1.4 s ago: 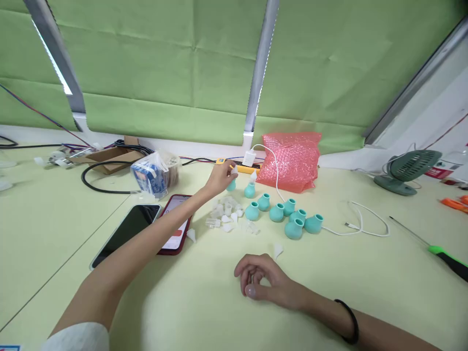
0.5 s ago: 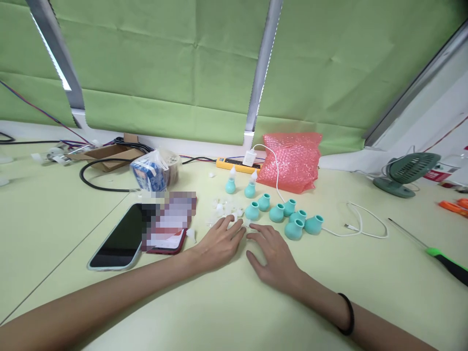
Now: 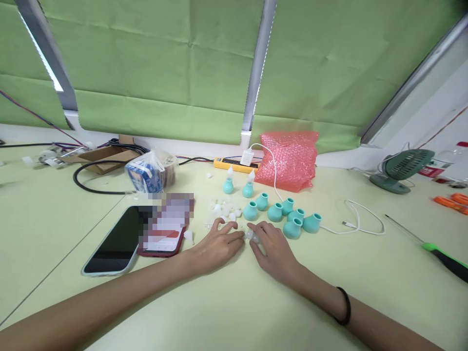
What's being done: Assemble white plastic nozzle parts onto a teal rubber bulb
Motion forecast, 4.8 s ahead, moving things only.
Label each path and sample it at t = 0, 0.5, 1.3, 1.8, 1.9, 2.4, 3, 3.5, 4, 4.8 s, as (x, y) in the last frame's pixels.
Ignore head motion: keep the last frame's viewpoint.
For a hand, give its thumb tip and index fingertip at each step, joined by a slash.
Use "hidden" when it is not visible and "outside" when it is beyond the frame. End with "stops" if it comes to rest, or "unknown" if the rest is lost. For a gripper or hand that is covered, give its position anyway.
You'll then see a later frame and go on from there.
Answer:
clear plastic nozzle base: (252, 235) (256, 235) (258, 237) (255, 237) (255, 237) (252, 243) (252, 249) stops
left hand: (237, 244)/(243, 245) (239, 244)/(247, 242) (241, 244)/(241, 244) (240, 243)/(239, 244) (241, 242)/(238, 244) (238, 233)/(237, 235) (248, 250)/(250, 247) (240, 247)/(249, 244) (240, 251)/(249, 246) (239, 252)/(249, 243)
right hand: (255, 241)/(247, 228) (254, 238)/(251, 232) (255, 239)/(259, 234) (254, 240)/(257, 237) (254, 239)/(257, 237) (251, 247)/(252, 242) (249, 254)/(250, 243) stops

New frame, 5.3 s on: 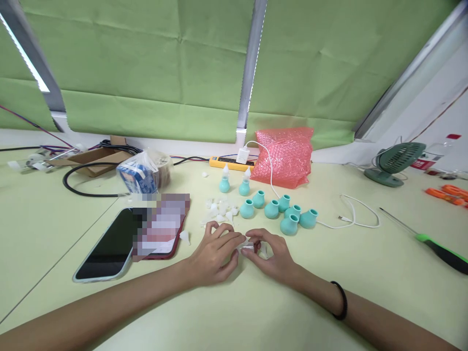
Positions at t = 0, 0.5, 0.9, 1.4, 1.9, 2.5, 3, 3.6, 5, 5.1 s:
clear plastic nozzle base: (247, 245) (247, 246) (247, 245) (241, 248) (238, 250) (238, 252) (238, 253) stops
left hand: (234, 251)/(248, 243) (236, 252)/(247, 244) (237, 252)/(247, 244) (240, 250)/(244, 239) (243, 260)/(244, 252) (243, 262)/(243, 254) (243, 264)/(247, 250) (242, 264)/(247, 256) stops
right hand: (245, 251)/(247, 238) (244, 250)/(246, 242) (244, 249)/(246, 243) (246, 253)/(246, 247) (249, 253)/(245, 250) (248, 254)/(244, 255) (251, 256)/(247, 263) (249, 259)/(252, 271) stops

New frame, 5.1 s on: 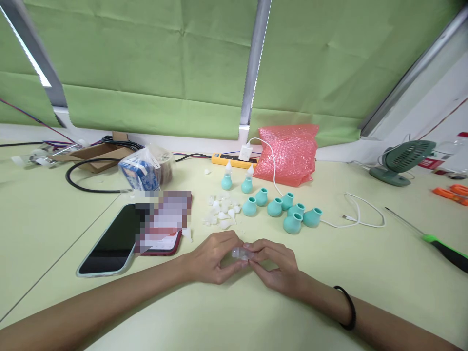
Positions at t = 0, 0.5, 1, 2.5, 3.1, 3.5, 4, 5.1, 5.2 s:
teal rubber bulb: (250, 207) (250, 207) (250, 207) (252, 209) (257, 226) (258, 232) (263, 238) (269, 250) (269, 251)
clear plastic nozzle base: (241, 253) (240, 254) (241, 253) (238, 237) (233, 227) (236, 230) (238, 234) (244, 245) (243, 246)
left hand: (245, 265)/(248, 255) (247, 266)/(247, 254) (247, 264)/(245, 255) (240, 246)/(242, 235) (233, 231)/(236, 224) (237, 233)/(240, 226) (242, 242)/(244, 230) (251, 255)/(248, 252) (249, 255)/(247, 252)
right hand: (252, 258)/(254, 267) (251, 260)/(253, 266) (251, 259)/(246, 256) (249, 233)/(247, 208) (258, 237)/(249, 239) (258, 242)/(249, 246) (260, 246)/(257, 234) (261, 249)/(260, 244) (259, 250)/(258, 245)

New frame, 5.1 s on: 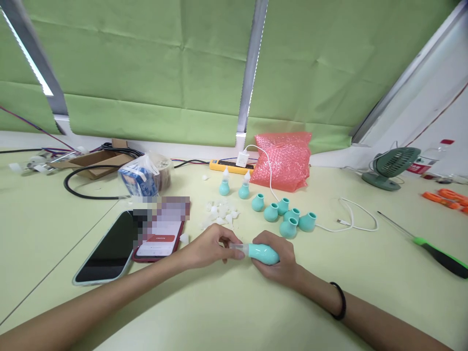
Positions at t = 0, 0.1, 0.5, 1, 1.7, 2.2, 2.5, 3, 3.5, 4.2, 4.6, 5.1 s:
teal rubber bulb: (265, 254) (264, 255) (264, 252) (262, 251) (260, 252) (261, 251) (258, 257) (259, 257) (263, 245) (262, 248) stops
clear plastic nozzle base: (241, 250) (240, 251) (242, 253) (245, 251) (243, 251) (242, 251) (241, 251) (241, 247) (245, 231) (246, 234) (245, 236) (245, 239)
left hand: (247, 259)/(245, 257) (245, 260)/(243, 257) (245, 257)/(244, 254) (239, 258)/(242, 253) (237, 265)/(241, 258) (238, 265)/(239, 261) (241, 253)/(246, 246) (239, 251)/(246, 243) (214, 223)/(218, 220) (217, 229)/(213, 232) (226, 239)/(225, 230) (221, 233)/(233, 227)
right hand: (257, 253)/(256, 248) (255, 254)/(254, 249) (254, 255)/(252, 248) (252, 257)/(250, 249) (252, 263)/(248, 253) (250, 267)/(249, 253) (247, 265)/(244, 260) (247, 253)/(244, 257) (254, 242)/(250, 239) (252, 245)/(250, 242) (252, 247)/(249, 243) (251, 250)/(249, 245)

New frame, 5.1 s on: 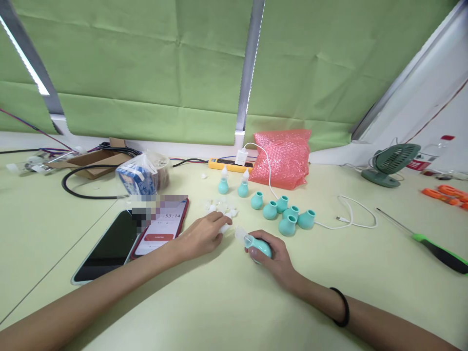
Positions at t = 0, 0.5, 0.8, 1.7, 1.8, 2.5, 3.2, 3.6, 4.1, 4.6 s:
teal rubber bulb: (260, 250) (259, 250) (259, 251) (260, 251) (260, 251) (261, 256) (260, 254) (259, 256) (260, 255) (256, 265)
clear plastic nozzle base: (243, 237) (242, 238) (242, 240) (242, 242) (242, 242) (242, 246) (241, 245) (241, 248) (241, 246) (245, 242)
white cone nozzle tip: (224, 228) (229, 227) (232, 230) (233, 234) (233, 234) (232, 237) (232, 238) (232, 241) (233, 240) (239, 230)
left hand: (219, 232)/(231, 225) (232, 236)/(227, 222) (233, 239)/(236, 227) (232, 244)/(237, 235) (232, 243)/(237, 235) (232, 248)/(237, 234) (237, 247)/(237, 242) (237, 251)/(239, 245) (240, 250)/(239, 241) (241, 241)/(244, 221)
right hand: (249, 248)/(247, 243) (247, 251)/(246, 247) (248, 252)/(246, 248) (246, 252)/(246, 251) (246, 252)/(246, 251) (246, 255)/(245, 255) (244, 252)/(245, 258) (244, 255)/(246, 264) (244, 253)/(246, 262) (252, 243)/(244, 256)

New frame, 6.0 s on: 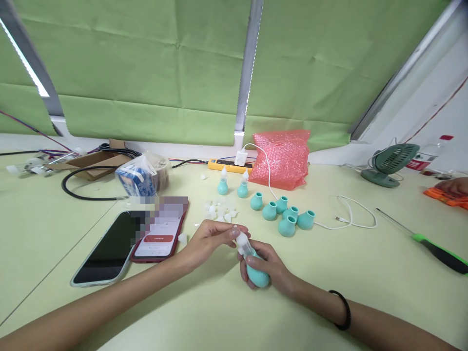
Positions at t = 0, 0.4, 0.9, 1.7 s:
teal rubber bulb: (257, 273) (251, 252) stops
clear plastic nozzle base: (246, 250) (239, 236) stops
white cone nozzle tip: (241, 239) (233, 225) stops
left hand: (241, 230)/(249, 233) (237, 223)/(239, 223) (238, 227)/(242, 228) (243, 238)/(244, 243)
right hand: (245, 256)/(242, 259) (244, 252)/(241, 252) stops

